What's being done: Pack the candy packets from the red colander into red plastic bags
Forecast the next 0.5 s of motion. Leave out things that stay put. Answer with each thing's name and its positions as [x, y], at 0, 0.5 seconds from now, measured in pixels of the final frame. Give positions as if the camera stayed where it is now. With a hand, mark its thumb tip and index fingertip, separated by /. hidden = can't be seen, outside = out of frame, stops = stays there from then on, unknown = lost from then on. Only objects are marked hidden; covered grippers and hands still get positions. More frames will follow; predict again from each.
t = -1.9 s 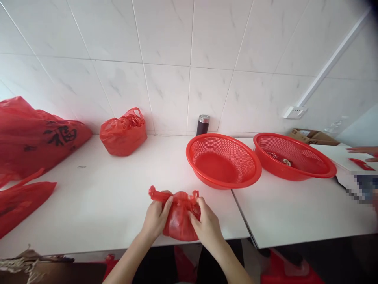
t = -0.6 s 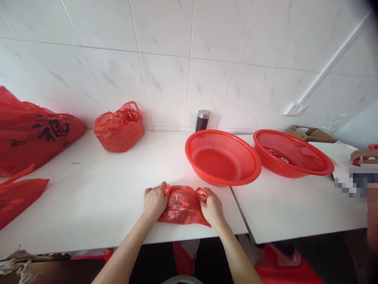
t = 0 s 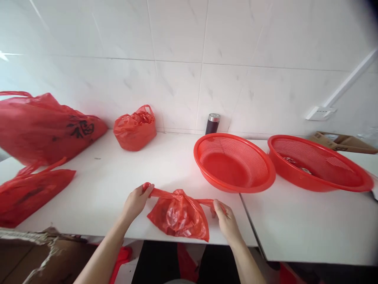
left hand: [152, 183]/[150, 193] [182, 197]/[182, 197]
right hand: [213, 201]/[215, 216] [225, 203]/[220, 213]

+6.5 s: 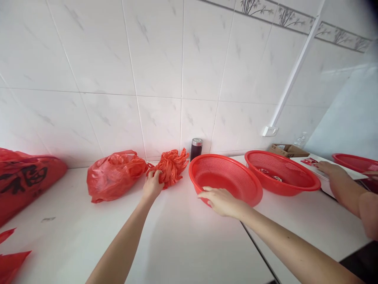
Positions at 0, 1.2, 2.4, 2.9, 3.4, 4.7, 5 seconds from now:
bundle of empty red plastic bags: [169, 167] [172, 239] [190, 245] [172, 254] [154, 247] [164, 229] [170, 241]
left hand: [164, 181]/[161, 173] [153, 249]/[152, 236] outside unknown
right hand: [212, 202]/[198, 201] [213, 235]/[204, 235] [202, 239]/[200, 219] [194, 248]/[189, 228] [197, 229]/[200, 212] [172, 263]/[179, 232] [202, 216]/[200, 214]

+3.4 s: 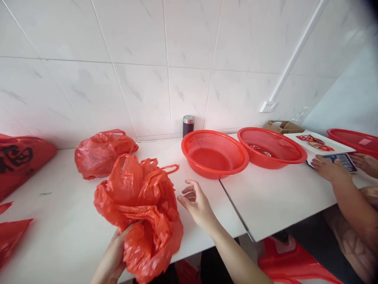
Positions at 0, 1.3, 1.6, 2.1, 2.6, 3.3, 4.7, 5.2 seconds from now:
bundle of empty red plastic bags: [142, 213] [147, 198] [155, 208] [149, 216] [150, 216] [151, 220] [158, 179] [155, 151]
left hand: [143, 224]/[141, 222] [165, 223]/[150, 200] [147, 215]/[144, 206] [144, 216]/[139, 213] [124, 217]/[128, 215] [121, 214]/[124, 208] unknown
right hand: [178, 198]/[184, 184] [151, 224]/[160, 200] [184, 187]/[184, 186] [161, 214]/[162, 193] [146, 223]/[146, 196] [138, 251]/[144, 207] [162, 187]/[162, 186] [197, 207]/[195, 210]

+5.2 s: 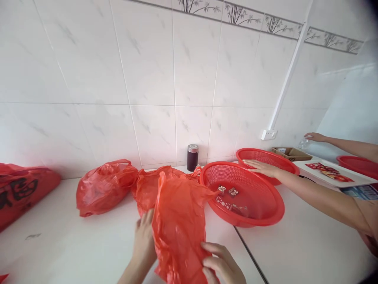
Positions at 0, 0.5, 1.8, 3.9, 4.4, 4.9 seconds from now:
thin red plastic bag: [180, 225] [196, 247] [197, 282] hidden hidden outside
handful of red candy packets: [236, 207] [236, 207] [236, 207] [236, 207] [235, 233] [243, 223]
left hand: [160, 223]/[164, 218] [156, 206]/[158, 201] [196, 273]/[192, 277] unknown
right hand: [208, 263]/[205, 266] [219, 265]/[218, 252] [204, 270]/[202, 276] [228, 215]/[224, 191] [247, 270]/[222, 225] [252, 226]/[245, 220]

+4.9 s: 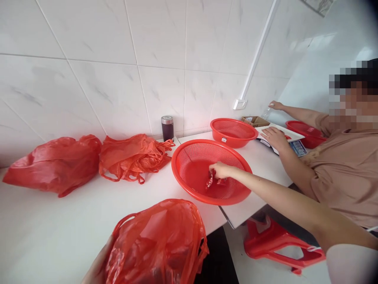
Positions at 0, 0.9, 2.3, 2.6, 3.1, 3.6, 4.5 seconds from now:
thin red plastic bag: [158, 243] [150, 229] [146, 232] [148, 234] [146, 235] [144, 234] [138, 248]
handful of red candy packets: [211, 178] [157, 224] stops
handful of red candy packets: [190, 177] [187, 172] [192, 174] [194, 174] [175, 194] [140, 231] [140, 231]
left hand: [123, 240]/[129, 228] [113, 237]/[120, 225] [106, 238]/[116, 224] [100, 250]/[108, 242] [98, 250]/[109, 245] [97, 251]/[106, 242] [71, 282]/[80, 273]
right hand: [217, 179]/[212, 176] [183, 178]/[178, 169] [194, 184]/[187, 177] [192, 180]/[185, 173] [157, 198]/[149, 182] unknown

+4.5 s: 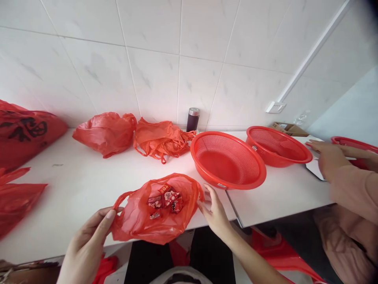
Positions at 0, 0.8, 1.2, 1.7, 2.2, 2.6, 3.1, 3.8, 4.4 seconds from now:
thin red plastic bag: [158, 209] [174, 177] [176, 190] [158, 188] [173, 202] [166, 204] [171, 205] [175, 197] [170, 198]
left hand: [115, 213]/[118, 212] [102, 120]/[128, 120] [187, 154]/[183, 157] [169, 160]/[169, 172] [158, 171]/[169, 165] [134, 188]/[137, 202] [161, 179]/[163, 184] [169, 171]/[166, 170] unknown
right hand: [199, 200]/[203, 185] [216, 132]/[207, 120] [168, 127]/[159, 121] [174, 188]/[173, 178] [168, 171]/[161, 167] [189, 188]/[194, 196] [181, 195]/[185, 194] [193, 196]/[190, 196] [189, 203]/[194, 204]

